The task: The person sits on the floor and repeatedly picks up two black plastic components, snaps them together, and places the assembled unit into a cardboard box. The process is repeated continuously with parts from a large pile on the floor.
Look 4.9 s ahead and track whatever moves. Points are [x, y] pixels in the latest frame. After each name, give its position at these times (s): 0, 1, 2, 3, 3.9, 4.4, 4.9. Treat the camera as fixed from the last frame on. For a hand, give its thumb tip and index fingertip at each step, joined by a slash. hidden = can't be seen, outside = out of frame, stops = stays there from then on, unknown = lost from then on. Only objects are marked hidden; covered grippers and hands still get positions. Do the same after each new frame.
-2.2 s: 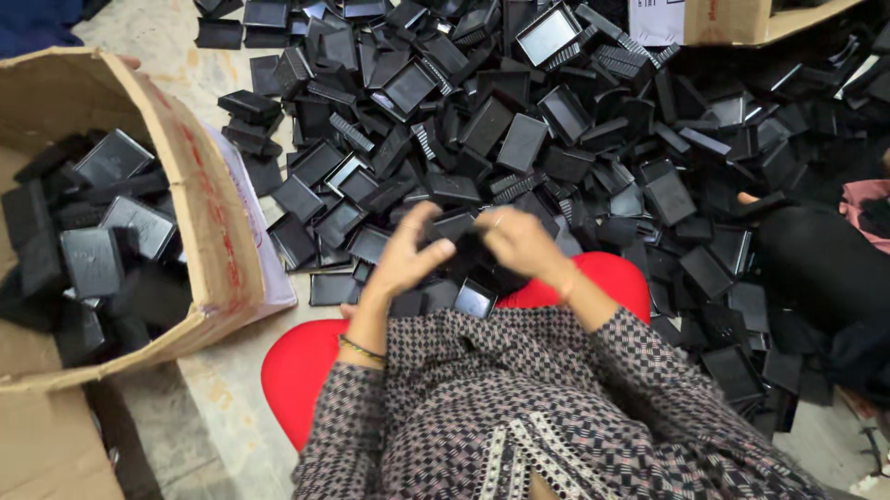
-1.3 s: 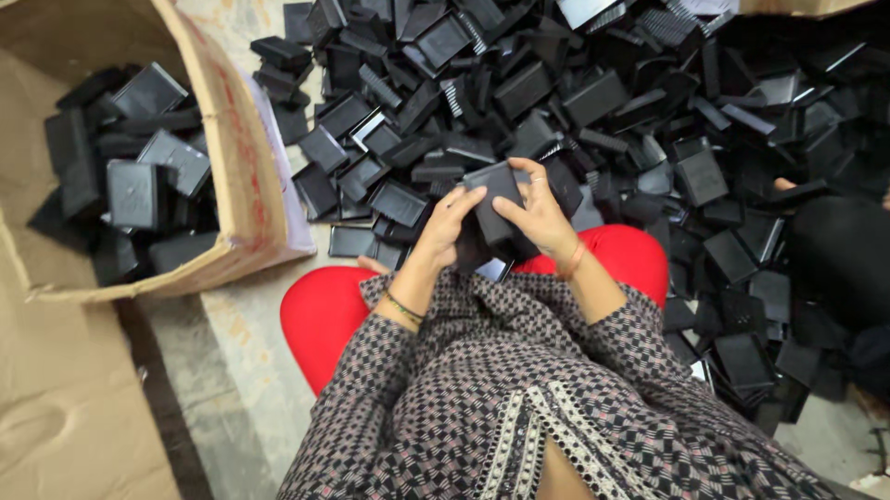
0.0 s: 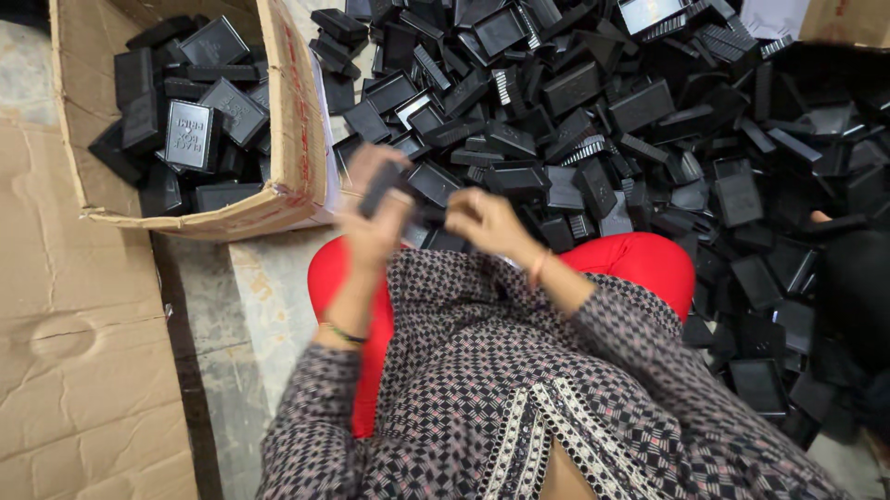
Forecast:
black plastic case lid: [385, 185] [149, 181] stops
black plastic case tray: hidden [486, 192] [458, 185] [481, 214] [125, 60] hidden hidden
black plastic case lid: hidden hidden [549, 131] [495, 208] [135, 56] hidden hidden
black plastic case tray: hidden hidden hidden [557, 169] [547, 165] [444, 206] [483, 201]
left hand: [393, 196]/[386, 170] [470, 166]/[477, 142] [449, 160]/[452, 142] [440, 165]/[483, 160] [198, 84]/[115, 32] [434, 169]/[420, 148] [501, 190]/[477, 167]
right hand: [458, 215]/[458, 197] [511, 168]/[510, 166] [565, 157]/[559, 141] [493, 229]/[501, 189] [545, 182]/[551, 167] [500, 145]/[503, 130] [538, 160]/[550, 148]

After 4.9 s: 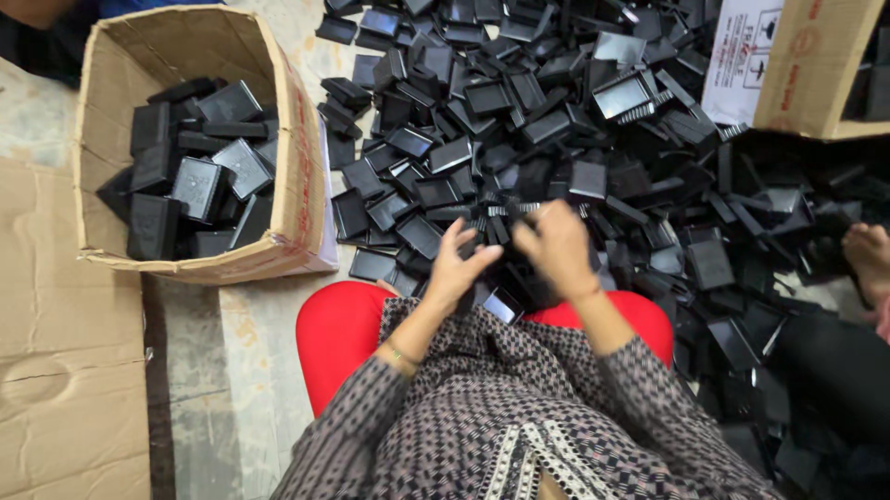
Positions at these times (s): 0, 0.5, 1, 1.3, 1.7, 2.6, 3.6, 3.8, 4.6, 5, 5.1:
black plastic case tray: [470, 257] [475, 262] [455, 268] [338, 221] hidden hidden hidden hidden hidden hidden hidden
black plastic case lid: [523, 229] [490, 251] [463, 261] [344, 217] [200, 240] stops
black plastic case tray: hidden hidden hidden hidden hidden [459, 282] [440, 279] [434, 281] hidden hidden hidden
black plastic case lid: hidden hidden hidden hidden hidden [470, 232] [449, 272] [442, 273] hidden hidden hidden
black plastic case tray: hidden hidden hidden hidden hidden hidden hidden hidden [526, 230] [449, 267] [453, 266]
left hand: [487, 249]/[466, 225] [446, 216]/[477, 211] [467, 253]/[460, 211] [355, 226]/[345, 193] [327, 174]/[288, 163] [447, 228]/[471, 240] [397, 227]/[442, 236] [394, 227]/[433, 239] [402, 209]/[395, 225] [445, 248]/[443, 229] [450, 252]/[449, 233]
right hand: [522, 223]/[533, 212] [494, 286]/[503, 252] [487, 284]/[481, 260] [459, 248]/[462, 232] [464, 159]/[478, 158] [484, 224]/[496, 199] [449, 315]/[457, 269] [451, 313]/[461, 267] [514, 236]/[524, 235] [497, 163]/[493, 149] [489, 159]/[484, 151]

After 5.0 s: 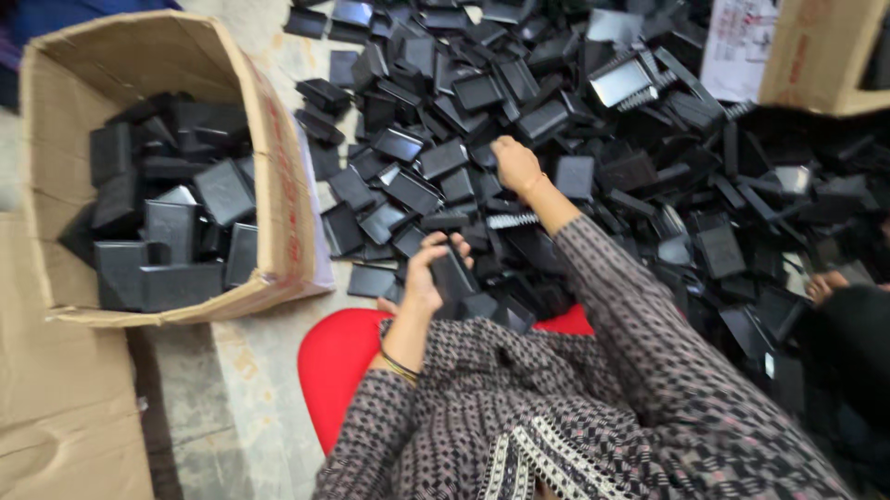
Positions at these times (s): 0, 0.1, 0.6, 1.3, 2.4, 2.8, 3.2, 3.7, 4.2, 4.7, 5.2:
black plastic case tray: [451, 274] [455, 272] [488, 290] [455, 274] hidden hidden hidden hidden hidden hidden hidden
black plastic case lid: hidden [491, 148] [510, 268] [463, 272] [191, 221] [191, 221] [191, 221] [191, 221] [191, 221] hidden hidden
black plastic case tray: hidden hidden hidden hidden hidden [431, 256] [452, 276] [466, 268] [448, 281] [193, 217] hidden
black plastic case lid: hidden hidden hidden hidden hidden [484, 148] [485, 223] [478, 257] [454, 271] [199, 208] [197, 235]
black plastic case tray: hidden hidden hidden hidden hidden hidden hidden [538, 242] [538, 242] [519, 236] [438, 255]
left hand: [445, 254]/[441, 234] [451, 258]/[448, 237] [497, 251]/[499, 257] [466, 256]/[449, 230] [412, 228]/[430, 234] [439, 246]/[420, 219] [455, 234]/[462, 235] [444, 227]/[466, 223] [454, 264]/[441, 230] [233, 206]/[172, 169] [449, 237]/[422, 212]
right hand: [492, 160]/[487, 146] [483, 154]/[477, 147] [507, 265]/[517, 236] [471, 311]/[474, 268] [493, 226]/[496, 227] [472, 165]/[482, 147] [499, 229]/[506, 203] [484, 293]/[489, 254] [473, 313]/[475, 269] [504, 247]/[518, 223] [460, 270]/[461, 264]

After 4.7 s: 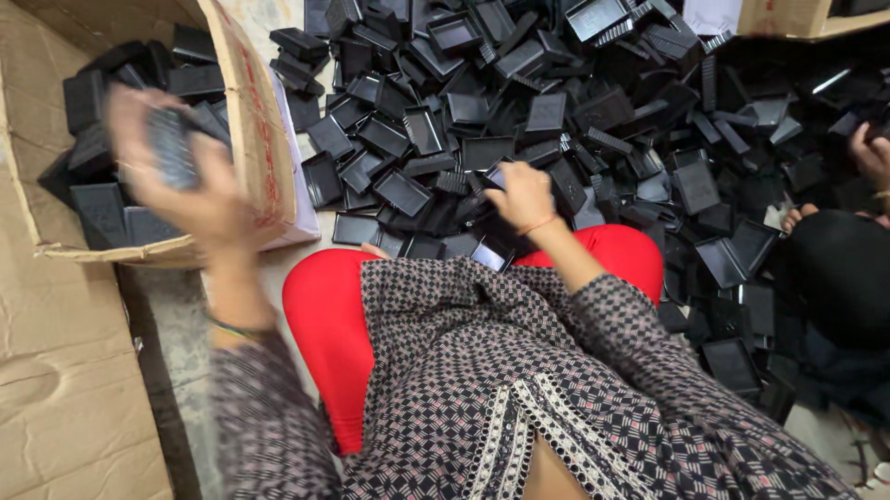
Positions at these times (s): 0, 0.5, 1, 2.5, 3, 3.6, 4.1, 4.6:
black plastic case lid: [174, 144] [179, 175] stops
black plastic case tray: [498, 178] [416, 195] [405, 193] [386, 227] [457, 214] [444, 252] [415, 258] [418, 245]
black plastic case lid: hidden hidden [453, 117] hidden [462, 195] [450, 234] [425, 248] [425, 233]
left hand: [207, 141]/[140, 99] [430, 184]/[403, 162] [396, 171]/[389, 166] [368, 165]/[390, 170] [420, 166]/[447, 164] [450, 223]/[434, 194] [422, 236]/[411, 199] [426, 236]/[422, 226]
right hand: [486, 194]/[499, 169] [439, 212]/[441, 207] [452, 126]/[450, 93] unknown

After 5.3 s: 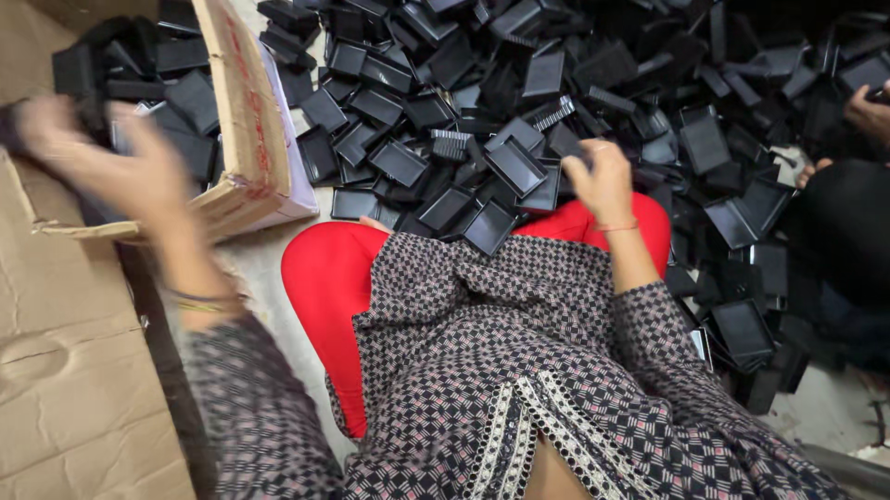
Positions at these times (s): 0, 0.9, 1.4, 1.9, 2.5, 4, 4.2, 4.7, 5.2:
black plastic case tray: [567, 144] [421, 245] [477, 216] [445, 222] [458, 229] hidden hidden hidden hidden
black plastic case lid: hidden [510, 143] [499, 207] [456, 218] [462, 223] [117, 201] stops
black plastic case tray: hidden hidden hidden hidden hidden [405, 247] [405, 240] [432, 240] [419, 241]
left hand: [128, 124]/[58, 103] [404, 202]/[415, 201] [473, 169]/[481, 164] [402, 183]/[438, 171] [430, 189]/[432, 197] [385, 212]/[396, 202] [386, 204]/[392, 201] [412, 196]/[428, 202] [402, 201]/[414, 205]
right hand: [562, 164]/[577, 146] [511, 158]/[500, 124] [494, 241]/[503, 203] [456, 250]/[460, 208] [467, 247]/[468, 231] [543, 120]/[558, 109] [530, 144]/[553, 120] [582, 136]/[584, 129] [571, 128]/[585, 105]

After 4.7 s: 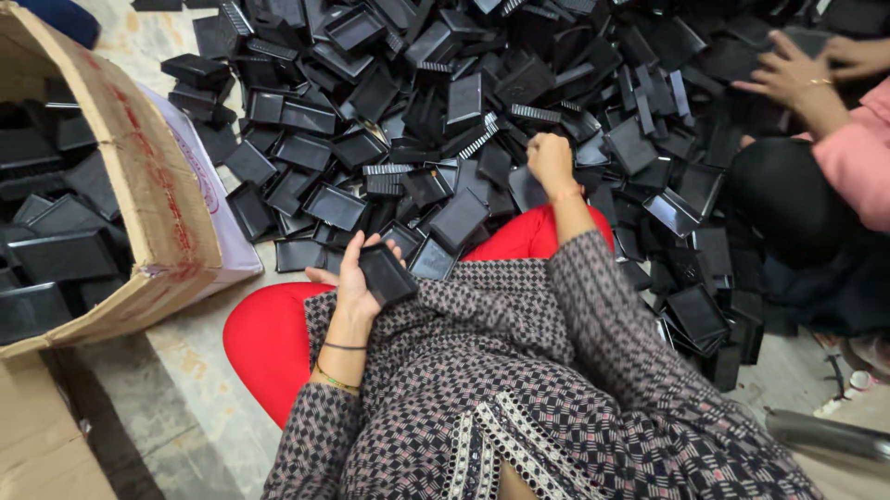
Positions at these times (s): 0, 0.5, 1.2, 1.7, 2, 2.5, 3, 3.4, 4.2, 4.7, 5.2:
black plastic case tray: [387, 274] [374, 278] [395, 247] [409, 224] [388, 231] [367, 219] [369, 264] outside hidden hidden hidden
black plastic case lid: hidden hidden [494, 121] [418, 200] [397, 224] [371, 213] [376, 258] outside hidden hidden hidden
black plastic case tray: hidden hidden hidden hidden hidden hidden [431, 162] [434, 154] [349, 276] [398, 243] [393, 257]
black ribbed plastic case lid: hidden hidden hidden hidden hidden hidden hidden hidden [418, 153] [414, 213] [402, 242]
left hand: [358, 233]/[377, 236] [349, 241]/[362, 242] [382, 204]/[393, 209] [399, 190]/[405, 195] [336, 194]/[364, 180] [384, 207]/[359, 186] [368, 249]/[357, 239] [5, 204]/outside [324, 235]/[329, 240] [355, 202]/[395, 187] [351, 215]/[373, 232]
right hand: [517, 145]/[518, 137] [504, 141]/[514, 116] [489, 138]/[500, 109] [416, 227]/[422, 183] [397, 254]/[392, 212] [397, 250]/[388, 219] [398, 268]/[390, 247] [460, 163]/[464, 145] [425, 171]/[427, 148] [417, 233]/[420, 197] [411, 275]/[413, 241]

